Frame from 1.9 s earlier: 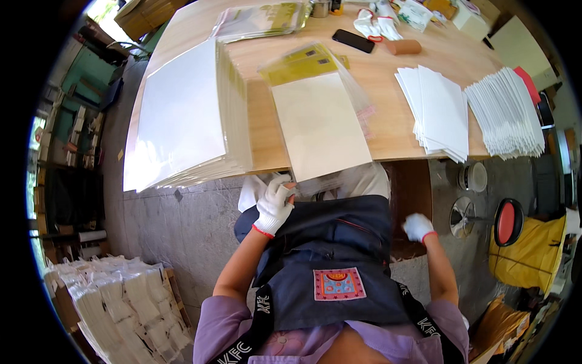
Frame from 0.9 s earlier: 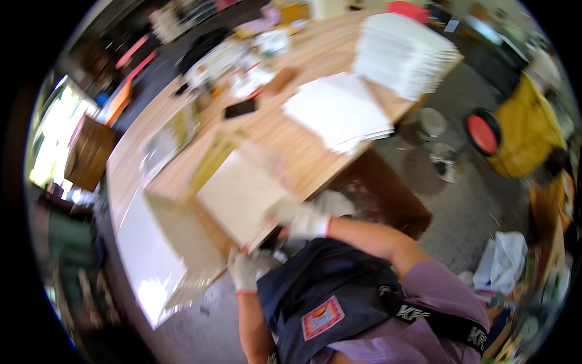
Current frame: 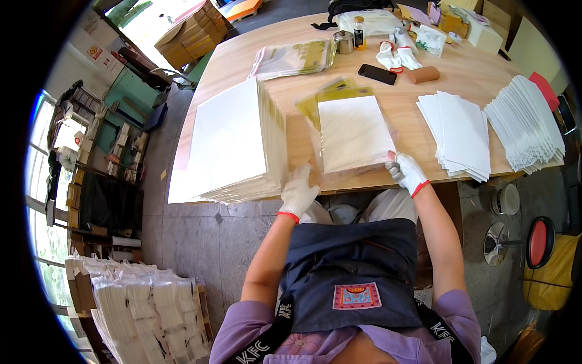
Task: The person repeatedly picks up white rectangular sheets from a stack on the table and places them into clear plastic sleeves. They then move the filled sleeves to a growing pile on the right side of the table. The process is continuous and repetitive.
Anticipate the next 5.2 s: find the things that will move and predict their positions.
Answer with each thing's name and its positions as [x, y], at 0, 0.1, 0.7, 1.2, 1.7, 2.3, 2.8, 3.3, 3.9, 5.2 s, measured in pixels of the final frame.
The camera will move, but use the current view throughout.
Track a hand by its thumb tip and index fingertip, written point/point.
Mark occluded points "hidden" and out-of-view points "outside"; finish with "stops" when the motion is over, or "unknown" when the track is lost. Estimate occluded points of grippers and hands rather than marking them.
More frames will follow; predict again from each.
white sheet in clear sleeve: [355, 133] [356, 131] [350, 115] [295, 120] [231, 134] stops
white rectangular sheet: hidden hidden hidden [460, 133] [460, 133] [465, 131] [449, 147] [432, 170] [408, 199] [362, 153]
clear plastic sleeve with yellow header: hidden hidden hidden hidden hidden [346, 131] [345, 129] [342, 127] [347, 129] [359, 145]
left hand: [313, 180]/[308, 164] [315, 177]/[311, 169] [316, 122]/[318, 126] [252, 164]/[259, 164] [192, 208]/[180, 197] [339, 199]/[341, 187] [352, 176]/[350, 160] [348, 169]/[350, 161] [347, 170]/[353, 165] [365, 210]/[369, 207]
right hand: [394, 153]/[388, 154] [394, 152]/[389, 152] [410, 157]/[414, 153] [349, 138]/[349, 149] [301, 131]/[306, 141] [447, 160]/[454, 157] [453, 188]/[449, 197] [471, 190]/[468, 183] [445, 225]/[439, 219] [390, 201]/[381, 197]

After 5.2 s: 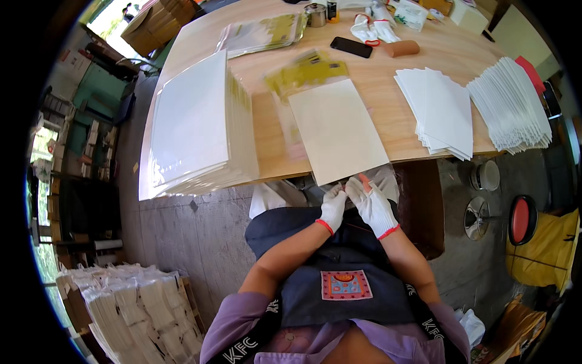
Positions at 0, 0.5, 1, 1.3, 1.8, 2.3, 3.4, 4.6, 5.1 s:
white rectangular sheet: [337, 130] [335, 129] [333, 134] [334, 132] [330, 138] [177, 97] [183, 127] stops
clear plastic sleeve with yellow header: [334, 121] [333, 121] [331, 126] [331, 125] [327, 128] [180, 96] [183, 127] stops
white rectangular sheet: [445, 111] [445, 111] [445, 111] [445, 111] [445, 111] [445, 111] [454, 118] [363, 190] [371, 167]
left hand: [342, 189]/[346, 186] [316, 188]/[321, 188] [307, 195]/[307, 196] [315, 191]/[313, 189] [307, 178]/[306, 171] [149, 176]/[147, 160] [213, 225]/[208, 215] [299, 135]/[306, 127] [299, 132]/[312, 124]
right hand: [369, 181]/[359, 177] [325, 192]/[330, 187] [433, 244]/[437, 237] [390, 180]/[394, 173] [381, 168]/[378, 171] [258, 136]/[264, 150] [448, 149]/[444, 150] [408, 198]/[398, 188] [409, 195]/[405, 189]

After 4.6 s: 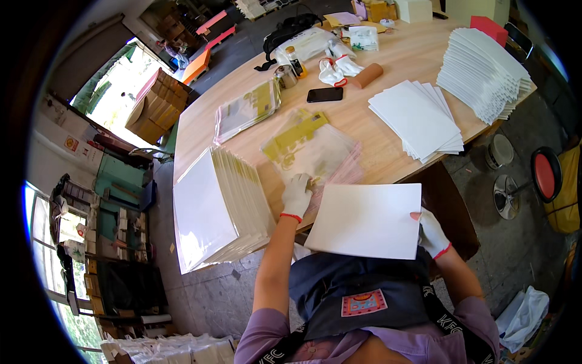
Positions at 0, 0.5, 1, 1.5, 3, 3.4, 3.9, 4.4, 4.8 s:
white rectangular sheet: [367, 220] [371, 197] [372, 197] [361, 207] [324, 181] [319, 183] [286, 188] [203, 205] [203, 208]
clear plastic sleeve with yellow header: [312, 155] [311, 151] [308, 152] [317, 161] [320, 176] [316, 178] [286, 188] [203, 205] [203, 208]
left hand: [305, 190]/[309, 181] [303, 188]/[312, 177] [311, 198]/[316, 182] [354, 210]/[360, 200] [318, 245]/[315, 239] [314, 234]/[310, 230] [283, 238]/[271, 221] [191, 259]/[180, 252] [306, 258]/[298, 246]
right hand: [414, 212]/[404, 206] [416, 209]/[412, 205] [412, 212]/[406, 207] [402, 224]/[397, 224] [436, 230]/[441, 228] [367, 199]/[371, 191] [349, 201]/[347, 208] [246, 217]/[253, 226] [432, 158]/[429, 159]

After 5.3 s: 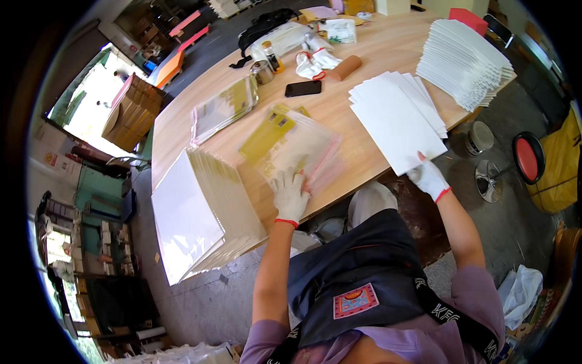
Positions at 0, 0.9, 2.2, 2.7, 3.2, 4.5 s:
white rectangular sheet: [398, 128] [363, 190] [308, 174] [305, 174] [309, 181] [178, 202]
clear plastic sleeve with yellow header: [296, 155] [302, 152] [303, 168] [300, 168] [305, 175] [178, 202]
left hand: [305, 191]/[301, 174] [294, 194]/[296, 185] [341, 219]/[343, 215] [308, 231]/[315, 232] [307, 242]/[308, 243] [168, 274]/[162, 259]
right hand: [415, 152]/[410, 154] [407, 204]/[400, 201] [348, 208]/[339, 205] [318, 234]/[319, 228] [437, 196]/[440, 198] [241, 207]/[250, 213]

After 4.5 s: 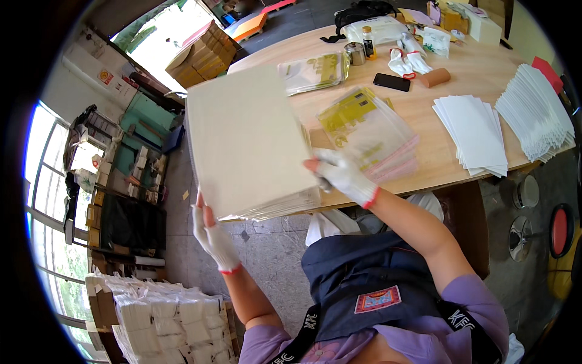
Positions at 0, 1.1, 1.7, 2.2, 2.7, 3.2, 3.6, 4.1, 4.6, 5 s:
white rectangular sheet: [250, 141] [253, 154] stops
clear plastic sleeve with yellow header: [250, 141] [253, 154] stops
white rectangular sheet: [475, 132] [477, 134] [438, 197] [421, 199] [417, 201] [407, 206] [370, 161] [374, 160] [372, 171] [371, 172]
clear plastic sleeve with yellow header: [368, 132] [380, 132] [374, 135] [378, 136] [377, 138] [375, 146] [369, 154] [372, 153] [371, 164] [371, 164]
left hand: [210, 208]/[208, 192] [376, 178]/[376, 163] [356, 185]/[360, 175] [355, 177]/[364, 171] [356, 192]/[357, 177] [402, 213]/[404, 203] [381, 216]/[386, 215] [354, 216]/[358, 219] [345, 228]/[345, 225] [352, 221]/[349, 218]
right hand: [313, 167]/[319, 175] [477, 167]/[475, 170] [475, 215]/[467, 207] [451, 226]/[444, 222] [442, 229]/[436, 226] [425, 237]/[418, 237] [399, 210]/[390, 206] [360, 219]/[363, 215] [470, 255]/[472, 250] [414, 205]/[417, 200]

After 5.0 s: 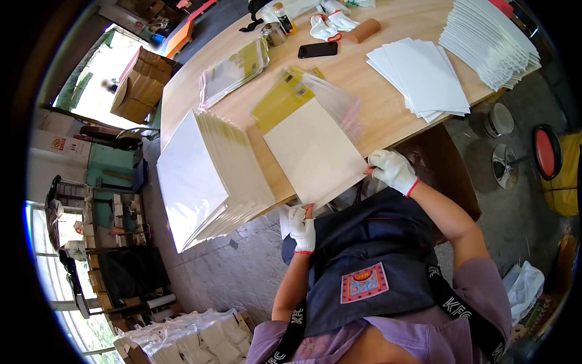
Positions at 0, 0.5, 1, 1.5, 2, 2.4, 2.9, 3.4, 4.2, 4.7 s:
white rectangular sheet: [315, 153] [300, 165] [192, 181] stops
clear plastic sleeve with yellow header: [311, 147] [300, 165] [192, 181] stops
white rectangular sheet: [426, 76] [426, 76] [426, 76] [428, 77] [429, 71] [405, 120] [408, 151] [401, 165] [383, 163] [339, 142]
clear plastic sleeve with yellow header: hidden hidden [303, 121] [303, 121] [304, 118] [299, 116] [304, 119] [304, 116] [310, 120] [333, 135]
left hand: [313, 208]/[309, 206] [289, 223]/[276, 207] [180, 242]/[172, 233] [294, 227]/[289, 217] [351, 151]/[349, 135] [335, 141]/[332, 133] [328, 147]/[328, 139] [321, 146]/[324, 140] [353, 157]/[346, 145] [362, 191]/[364, 184]
right hand: [371, 173]/[372, 167] [360, 185]/[360, 190] [229, 186]/[237, 192] [428, 112]/[423, 117] [446, 98]/[442, 100] [456, 148]/[447, 136] [455, 184]/[442, 169] [446, 195]/[435, 182] [409, 213]/[403, 206] [358, 184]/[354, 185]

